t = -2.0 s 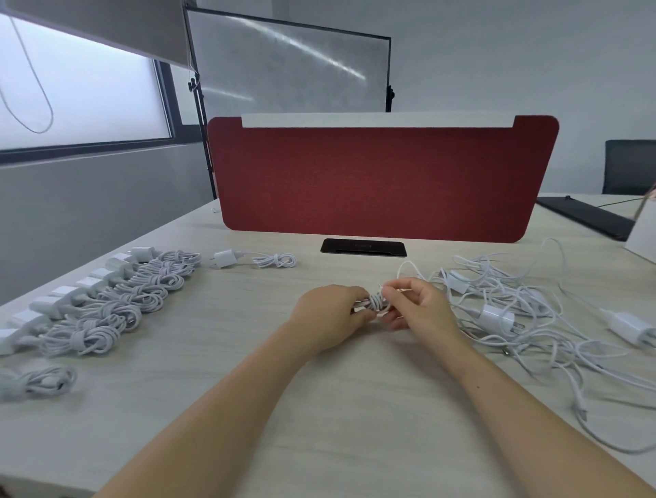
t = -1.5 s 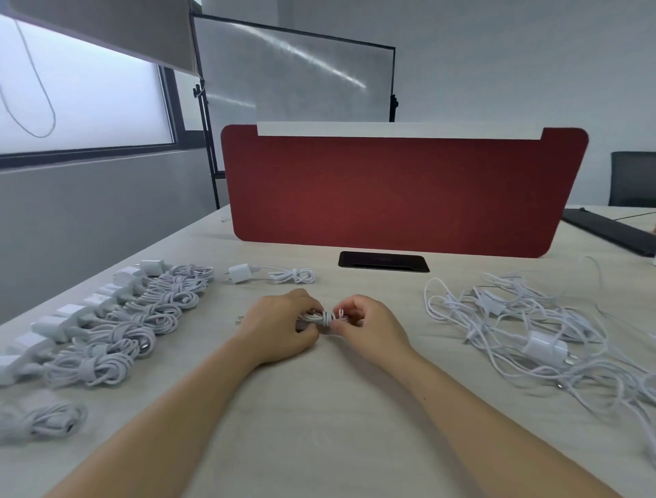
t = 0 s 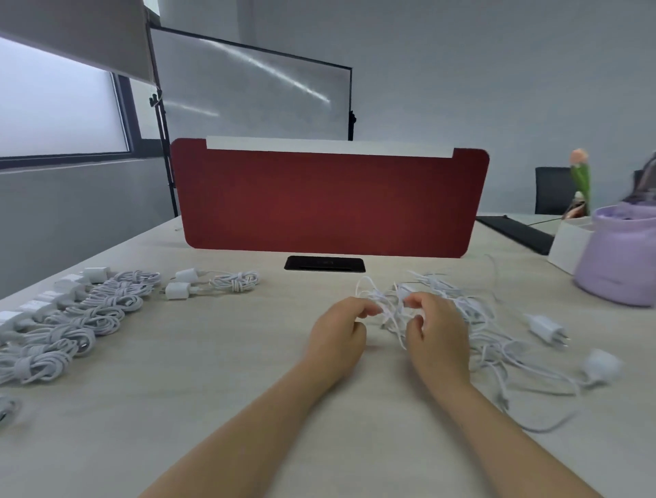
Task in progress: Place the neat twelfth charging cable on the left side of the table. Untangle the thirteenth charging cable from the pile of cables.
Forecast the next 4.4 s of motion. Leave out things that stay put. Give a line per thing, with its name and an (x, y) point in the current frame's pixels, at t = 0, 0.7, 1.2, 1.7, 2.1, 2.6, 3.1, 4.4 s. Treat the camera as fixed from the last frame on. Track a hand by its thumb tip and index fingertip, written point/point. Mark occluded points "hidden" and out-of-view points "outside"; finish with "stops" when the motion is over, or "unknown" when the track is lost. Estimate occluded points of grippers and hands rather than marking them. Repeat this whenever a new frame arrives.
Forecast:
white charger with cable: (404, 313) (400, 326) (347, 332) (307, 321) (291, 312) (313, 337) (304, 334) (288, 324)
tangled pile of white charging cables: (461, 320) (472, 321) (461, 321) (425, 306) stops
left hand: (347, 328)/(376, 310) (379, 299)/(395, 320) (344, 293)/(354, 308) (304, 286)/(298, 294) (285, 285)/(289, 283) (306, 274)/(318, 295) (275, 272)/(287, 269) (242, 274)/(260, 277)
right hand: (418, 321)/(406, 302) (399, 329)/(398, 309) (393, 337)/(391, 319) (327, 298)/(323, 308) (348, 287)/(350, 283) (342, 277)/(342, 290) (315, 299)/(309, 302) (314, 317)/(320, 321)

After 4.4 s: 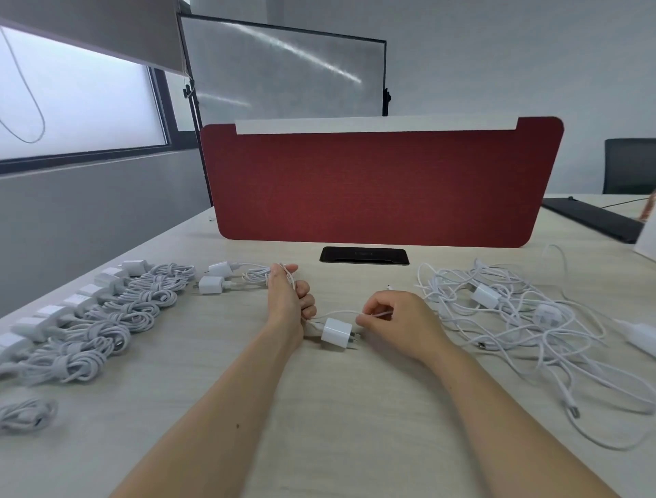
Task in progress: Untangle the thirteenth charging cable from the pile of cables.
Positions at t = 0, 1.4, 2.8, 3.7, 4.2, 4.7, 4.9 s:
white charger with cable: (328, 323) (347, 341) (337, 333) (330, 343) (339, 330) (331, 330) (329, 333)
left hand: (278, 268)/(297, 271) (351, 275)/(371, 293) (312, 263)/(324, 293) (344, 277)/(354, 303) (292, 266)/(305, 277) (287, 270)/(300, 283) (305, 271)/(316, 289)
right hand: (357, 318)/(365, 323) (369, 289)/(370, 283) (364, 303)/(375, 307) (361, 288)/(358, 291) (392, 314)/(384, 311) (359, 321)/(361, 324) (353, 307)/(351, 320)

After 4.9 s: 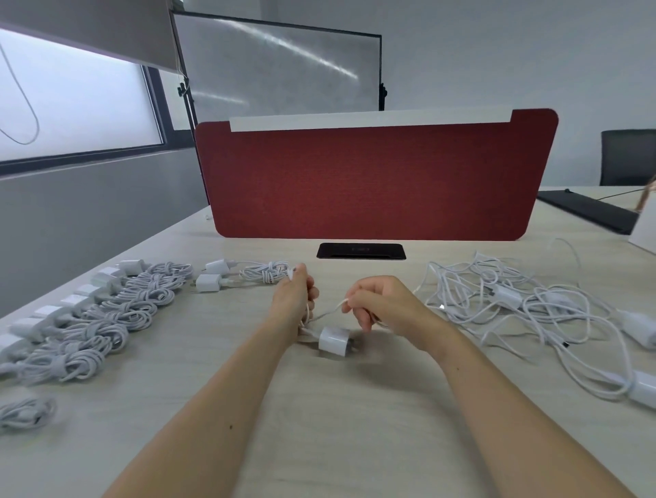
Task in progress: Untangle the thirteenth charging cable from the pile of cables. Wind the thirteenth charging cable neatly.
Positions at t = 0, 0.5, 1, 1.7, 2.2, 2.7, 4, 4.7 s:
white charger with cable: (326, 329) (321, 341) (325, 333) (336, 307) (335, 300) (319, 330) (343, 299) (332, 297)
left hand: (301, 267)/(313, 285) (371, 281)/(355, 315) (361, 318)/(358, 308) (348, 261)/(341, 287) (343, 255)/(336, 281) (339, 264)/(329, 287) (341, 250)/(336, 280) (337, 257)/(332, 288)
right hand: (349, 302)/(347, 315) (346, 279)/(352, 292) (350, 281)/(359, 284) (365, 272)/(367, 275) (352, 282)/(353, 291) (337, 281)/(340, 305) (349, 267)/(353, 281) (347, 280)/(350, 301)

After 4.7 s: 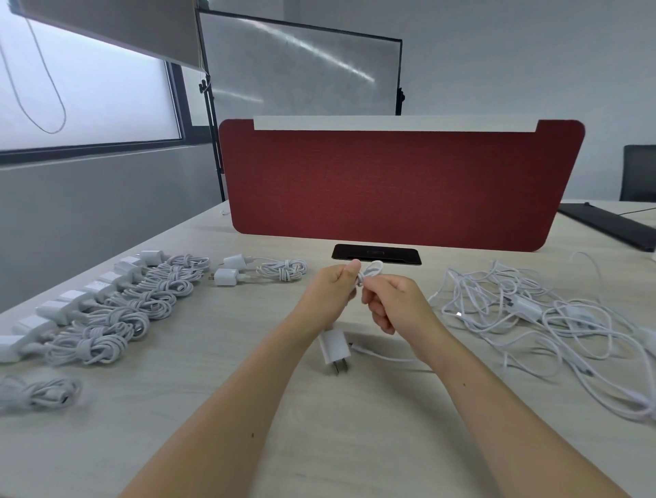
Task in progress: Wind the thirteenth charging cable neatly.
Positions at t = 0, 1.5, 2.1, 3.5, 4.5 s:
white charger with cable: (351, 298) (360, 303) (365, 305) (361, 312) (278, 298)
left hand: (357, 259)/(352, 289) (363, 274)/(370, 273) (370, 281)/(380, 273) (386, 289)/(369, 300) (271, 279)/(262, 290)
right hand: (367, 282)/(369, 302) (378, 272)/(381, 269) (376, 281)/(375, 281) (386, 272)/(378, 282) (296, 297)/(296, 296)

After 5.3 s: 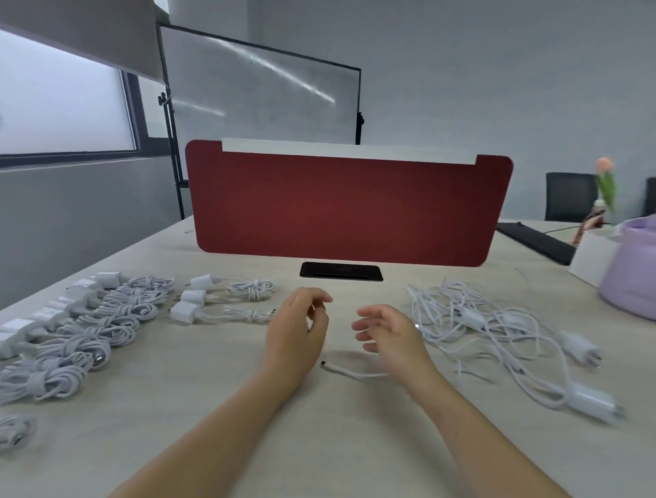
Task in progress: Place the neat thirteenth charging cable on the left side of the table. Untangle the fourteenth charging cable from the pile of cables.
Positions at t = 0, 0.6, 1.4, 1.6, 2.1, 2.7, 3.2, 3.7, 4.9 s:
white charger with cable: (586, 399) (546, 385) (443, 322) (440, 319) (414, 306) (371, 324) (371, 347) (363, 371) (354, 351)
tangled pile of white charging cables: (482, 324) (482, 324) (446, 288) (453, 288) (454, 300) stops
left hand: (315, 308)/(329, 301) (478, 374)/(488, 354) (412, 314)/(416, 300) (406, 293)/(419, 297) (398, 288)/(403, 295) (357, 287)/(367, 292) (370, 307)/(374, 318) (364, 308)/(371, 320) (369, 287)/(379, 336)
right hand: (376, 328)/(356, 315) (539, 389)/(527, 367) (433, 326)/(426, 306) (433, 327)/(421, 310) (424, 334)/(417, 331) (449, 316)/(444, 313) (436, 301)/(429, 280) (395, 310)/(384, 297) (377, 309)/(388, 309)

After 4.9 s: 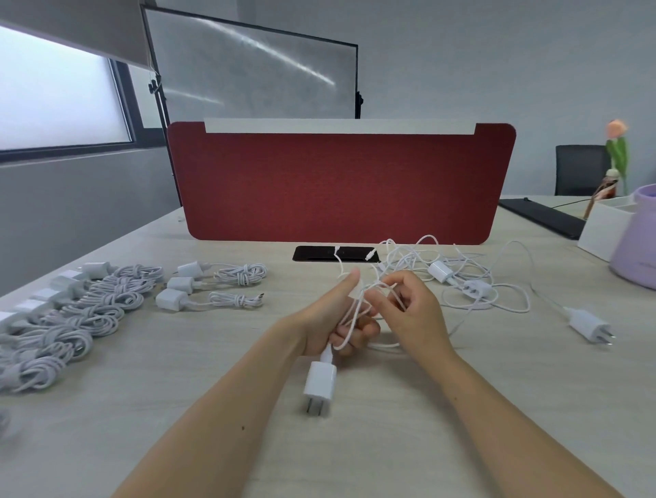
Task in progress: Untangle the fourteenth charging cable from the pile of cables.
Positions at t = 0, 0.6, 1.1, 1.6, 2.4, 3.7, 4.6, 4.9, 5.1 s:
white charger with cable: (340, 334) (345, 337) (322, 332) (338, 340) (332, 322) (347, 328) (333, 334) (333, 345) (340, 328)
left hand: (360, 267)/(371, 318) (335, 267)/(361, 280) (294, 261)/(304, 284) (378, 275)/(375, 326) (286, 265)/(309, 276) (329, 262)/(359, 275) (373, 271)/(368, 321) (375, 279)/(359, 313) (332, 256)/(358, 284)
right hand: (368, 289)/(380, 289) (369, 298)/(368, 300) (363, 303)/(380, 312) (377, 289)/(380, 291) (361, 316)/(375, 327) (368, 300)/(370, 308) (373, 288)/(377, 300) (380, 286)/(373, 295) (370, 295)/(373, 315)

